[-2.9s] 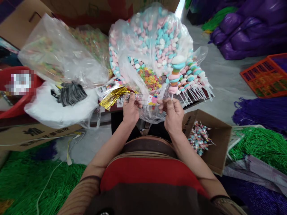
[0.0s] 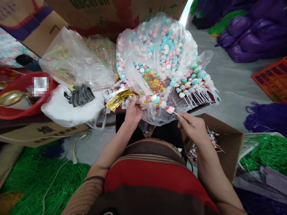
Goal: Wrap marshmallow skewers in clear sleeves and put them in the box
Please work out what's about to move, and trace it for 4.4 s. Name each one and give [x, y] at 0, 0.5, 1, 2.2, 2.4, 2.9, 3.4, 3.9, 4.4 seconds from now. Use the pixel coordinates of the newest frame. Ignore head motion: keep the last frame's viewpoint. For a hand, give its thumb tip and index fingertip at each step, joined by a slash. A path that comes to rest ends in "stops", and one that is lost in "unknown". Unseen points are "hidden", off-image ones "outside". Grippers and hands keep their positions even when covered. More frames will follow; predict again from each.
pastel marshmallow skewer: [162, 104] [163, 106] [164, 106] [156, 110] [157, 110] [157, 108] [155, 106] [153, 101] [158, 90]
clear printed sleeve: [146, 99] [145, 101] [146, 101] [143, 104] [144, 103] [149, 103] [149, 98] [150, 95] [157, 88]
left hand: [135, 91]/[137, 98] [135, 89]/[135, 97] [136, 88]/[136, 97] [139, 90]/[136, 99] [140, 92]/[137, 100] [147, 95]/[144, 101] [160, 100]/[155, 92] [165, 105]/[163, 109] [164, 109]/[159, 110]
right hand: [177, 116]/[174, 119] [182, 115]/[180, 116] [182, 116]/[180, 120] [171, 120]/[167, 122] [171, 118]/[169, 118] [171, 119]/[167, 121] [168, 117]/[162, 119] [161, 116]/[158, 119] [164, 114]/[159, 116]

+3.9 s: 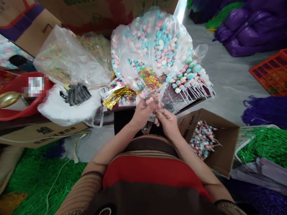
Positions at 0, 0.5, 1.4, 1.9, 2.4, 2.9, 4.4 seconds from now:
pastel marshmallow skewer: [148, 97] [152, 86] [150, 88] [148, 90] [144, 88] [156, 99] [101, 90]
clear printed sleeve: [143, 91] [151, 84] [149, 86] [148, 89] [144, 87] [156, 98] [101, 89]
left hand: [158, 100]/[157, 105] [158, 104]/[154, 106] [156, 106]/[149, 112] [156, 107]/[150, 112] [155, 95]/[156, 99] [156, 110]/[157, 120] [103, 93]/[110, 99]
right hand: [156, 112]/[154, 115] [159, 109]/[154, 112] [156, 110]/[154, 113] [156, 111]/[151, 104] [151, 112]/[147, 110] [161, 96]/[149, 94] [130, 91]/[130, 93]

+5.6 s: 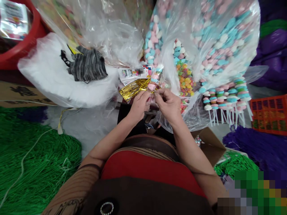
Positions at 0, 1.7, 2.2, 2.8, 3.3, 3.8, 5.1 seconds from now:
pastel marshmallow skewer: [155, 78] [168, 104] [171, 108] [161, 93] [170, 132] [216, 159] hidden
clear printed sleeve: [156, 76] [168, 102] [171, 107] [161, 93] [170, 132] [216, 159] hidden
gold twist tie: [152, 92] [175, 98] [180, 99] [171, 110] hidden hidden hidden
clear printed sleeve: hidden hidden hidden hidden hidden [139, 73] [148, 76]
left hand: [153, 87]/[150, 98] [181, 107]/[174, 120] [179, 92]/[173, 122] [179, 98]/[172, 102] [187, 138]/[199, 136] [157, 100]/[156, 99] [148, 80]/[145, 83]
right hand: [155, 93]/[153, 96] [176, 94]/[173, 96] [182, 99]/[174, 98] [176, 112]/[168, 110] [197, 127]/[189, 128] [229, 153]/[230, 159] [170, 81]/[165, 80]

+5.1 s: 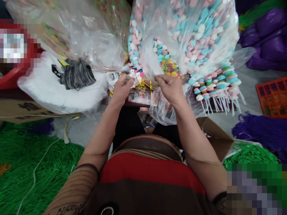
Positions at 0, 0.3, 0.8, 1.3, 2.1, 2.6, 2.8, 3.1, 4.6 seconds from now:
clear printed sleeve: [133, 76] [144, 82] [146, 85] [156, 91] [165, 94] [164, 91] [161, 91] [161, 93] [163, 102]
pastel marshmallow skewer: hidden hidden hidden hidden [229, 75] [231, 83] [208, 94] [199, 98] [177, 107]
left hand: [134, 80]/[132, 83] [144, 84]/[143, 85] [151, 82]/[144, 88] [152, 87]/[147, 94] [160, 93]/[158, 93] [155, 94]/[156, 94] [153, 93]/[155, 93] [152, 95]/[155, 94] [161, 103]/[161, 102]
right hand: [154, 78]/[150, 78] [148, 78]/[150, 82] [155, 78]/[156, 86] [168, 79]/[167, 97] [233, 85]/[228, 88] [237, 94]/[232, 94] [221, 106]/[219, 105] [214, 108]/[212, 107] [202, 115]/[197, 114]

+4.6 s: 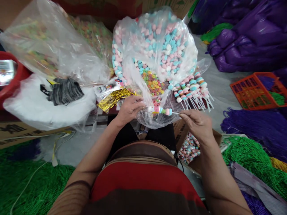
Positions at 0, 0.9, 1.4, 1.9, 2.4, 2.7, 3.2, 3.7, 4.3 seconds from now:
clear printed sleeve: [146, 107] [140, 87] [145, 93] [145, 94] [142, 96] [144, 96] [149, 93] [149, 95] [145, 94]
pastel marshmallow skewer: [160, 110] [152, 102] [153, 106] [148, 102] [143, 99] [146, 102] [150, 95] [150, 97] [145, 95]
left hand: [144, 108]/[145, 107] [142, 91]/[149, 68] [157, 103]/[156, 97] [148, 85]/[146, 86] [153, 89]/[146, 93] [159, 102]/[154, 99] [151, 107]/[146, 113] [150, 106]/[147, 107] [151, 105]/[150, 113]
right hand: [179, 115]/[177, 114] [163, 114]/[159, 120] [159, 114]/[154, 121] [156, 116]/[152, 118] [154, 117]/[151, 119] [152, 116]/[150, 122] [153, 116]/[150, 111] [152, 115]/[148, 110] [153, 114]/[150, 118]

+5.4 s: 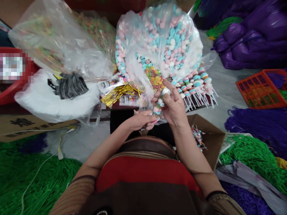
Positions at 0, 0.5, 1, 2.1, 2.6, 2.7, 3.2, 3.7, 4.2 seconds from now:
clear printed sleeve: [161, 102] [157, 101] [161, 97] [117, 82] [126, 83] [128, 83] [137, 84] [148, 89] [143, 84]
pastel marshmallow skewer: [161, 103] [157, 102] [160, 98] [117, 83] [126, 84] [128, 85] [137, 86] [148, 90] [142, 85]
gold twist tie: hidden hidden hidden [138, 91] [133, 97] [134, 99] [137, 97] [141, 103] [138, 96]
left hand: [161, 115]/[155, 120] [161, 112]/[156, 116] [157, 108]/[154, 108] [119, 87]/[123, 97] unknown
right hand: [165, 90]/[161, 81] [158, 95]/[158, 87] [162, 93]/[164, 82] [142, 94]/[141, 95] [134, 98]/[134, 101] [135, 99]/[135, 102] [137, 97]/[138, 100] [138, 102]/[139, 104] [139, 96]/[140, 100]

